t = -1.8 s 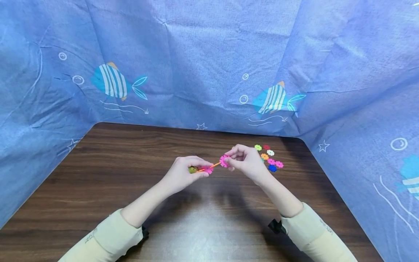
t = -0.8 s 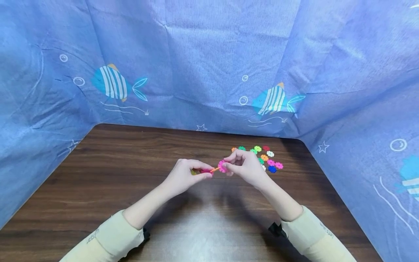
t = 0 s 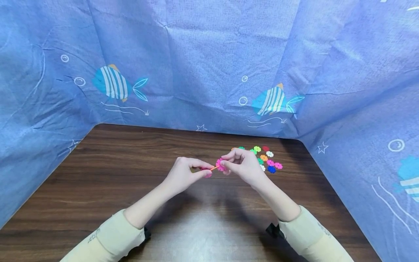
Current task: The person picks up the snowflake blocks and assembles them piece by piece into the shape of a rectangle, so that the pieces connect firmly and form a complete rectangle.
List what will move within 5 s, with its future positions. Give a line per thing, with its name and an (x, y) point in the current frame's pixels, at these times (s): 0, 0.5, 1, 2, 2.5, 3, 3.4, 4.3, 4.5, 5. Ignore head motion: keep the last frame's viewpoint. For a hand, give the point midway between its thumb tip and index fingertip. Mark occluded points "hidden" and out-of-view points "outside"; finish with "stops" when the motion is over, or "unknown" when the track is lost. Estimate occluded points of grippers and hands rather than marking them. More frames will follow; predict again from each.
chain of interlocked snowflake blocks: (207, 174) (204, 176) (199, 175) (197, 175) (198, 175) (199, 175) (198, 174) (200, 172) stops
pink snowflake block: (221, 165) (219, 162) (212, 158) (210, 159) (211, 159) (211, 158) (210, 158) (213, 159) (214, 160) (216, 161)
white snowflake block: (263, 168) (263, 168) (263, 168) (263, 168) (260, 167) (262, 166) (262, 163) (243, 144) (240, 142) (230, 152)
left hand: (212, 172) (212, 172) (207, 169) (205, 169) (205, 170) (206, 170) (205, 168) (206, 168) stops
right hand: (222, 162) (226, 157) (247, 155) (262, 169) (262, 169) (263, 168) (262, 163) (243, 146) (238, 145) (228, 154)

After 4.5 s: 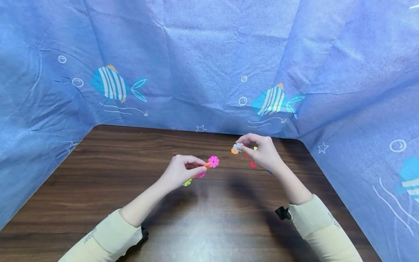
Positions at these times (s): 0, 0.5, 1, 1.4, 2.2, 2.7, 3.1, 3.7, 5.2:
pink snowflake block: (213, 162) (216, 162) (215, 165) (213, 168) (212, 170) (210, 164) (202, 160) (200, 157) (199, 163)
white snowflake block: (238, 146) (227, 156) (223, 160) (220, 163) (218, 166) (217, 160) (206, 152) (202, 150) (199, 156)
left hand: (206, 169) (208, 170) (209, 171) (209, 172) (209, 173) (206, 166) (200, 162) (199, 163) (199, 167)
right hand: (238, 147) (227, 156) (222, 160) (220, 162) (218, 165) (223, 156) (243, 153) (261, 159) (257, 165)

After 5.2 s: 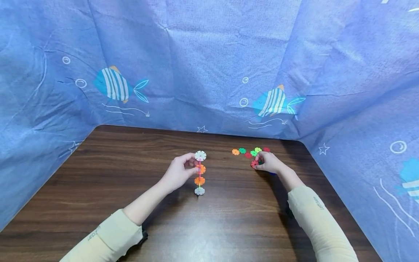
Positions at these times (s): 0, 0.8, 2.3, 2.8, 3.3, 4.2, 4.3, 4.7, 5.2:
chain of interlocked snowflake blocks: (200, 175) (198, 175) (202, 174) (205, 175) stops
white snowflake block: (200, 156) (200, 156) (205, 157) (207, 159) (208, 158) (209, 158) stops
red snowflake block: (255, 164) (252, 158) (224, 155) (217, 159) (217, 160) (216, 162) (216, 162) (217, 161) (216, 164)
left hand: (200, 167) (199, 167) (204, 166) (206, 167) (206, 167) (207, 160) (207, 160) (208, 162) (209, 164)
right hand: (257, 166) (255, 156) (225, 153) (218, 156) (218, 157) (218, 158) stops

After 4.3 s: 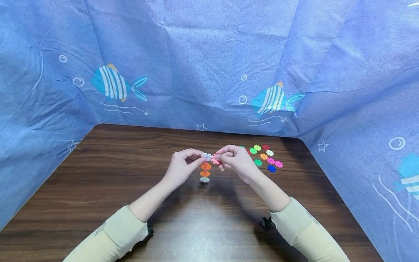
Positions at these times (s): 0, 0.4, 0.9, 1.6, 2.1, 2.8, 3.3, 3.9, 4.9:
chain of interlocked snowflake blocks: (206, 171) (206, 169) (206, 172) (198, 174) (194, 174) stops
white snowflake block: (207, 157) (208, 157) (208, 160) (201, 157) (196, 156) stops
red snowflake block: (215, 160) (215, 159) (215, 163) (210, 159) (204, 159) stops
blue snowflake block: (272, 168) (272, 168) (272, 168) (272, 168) (272, 168) (272, 168) (271, 168) (272, 167) (260, 150)
left hand: (206, 159) (206, 160) (207, 162) (200, 161) (194, 160) (192, 159) (193, 159) stops
right hand: (217, 156) (216, 155) (214, 157) (227, 158) (255, 155) (273, 164) (271, 169) (273, 169) (261, 151)

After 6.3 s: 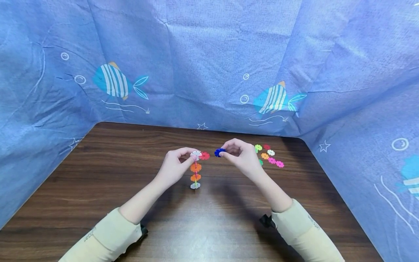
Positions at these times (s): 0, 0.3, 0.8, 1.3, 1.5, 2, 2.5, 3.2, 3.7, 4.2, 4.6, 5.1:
blue snowflake block: (220, 153) (216, 155) (214, 157) stops
right hand: (222, 152) (218, 155) (216, 157) (217, 159) (218, 158) (224, 156) (239, 157) (257, 161) (261, 162) (260, 163) (261, 162) (260, 157)

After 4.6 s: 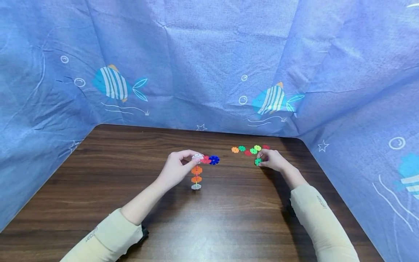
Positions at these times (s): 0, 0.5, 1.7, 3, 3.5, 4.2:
green snowflake block: (258, 162) (256, 157) (246, 145) (224, 161) (221, 162) (221, 165)
left hand: (201, 159) (200, 159) (201, 159) (204, 159) (208, 162) (214, 165)
right hand: (260, 163) (259, 157) (247, 144) (226, 158) (223, 159) (222, 162)

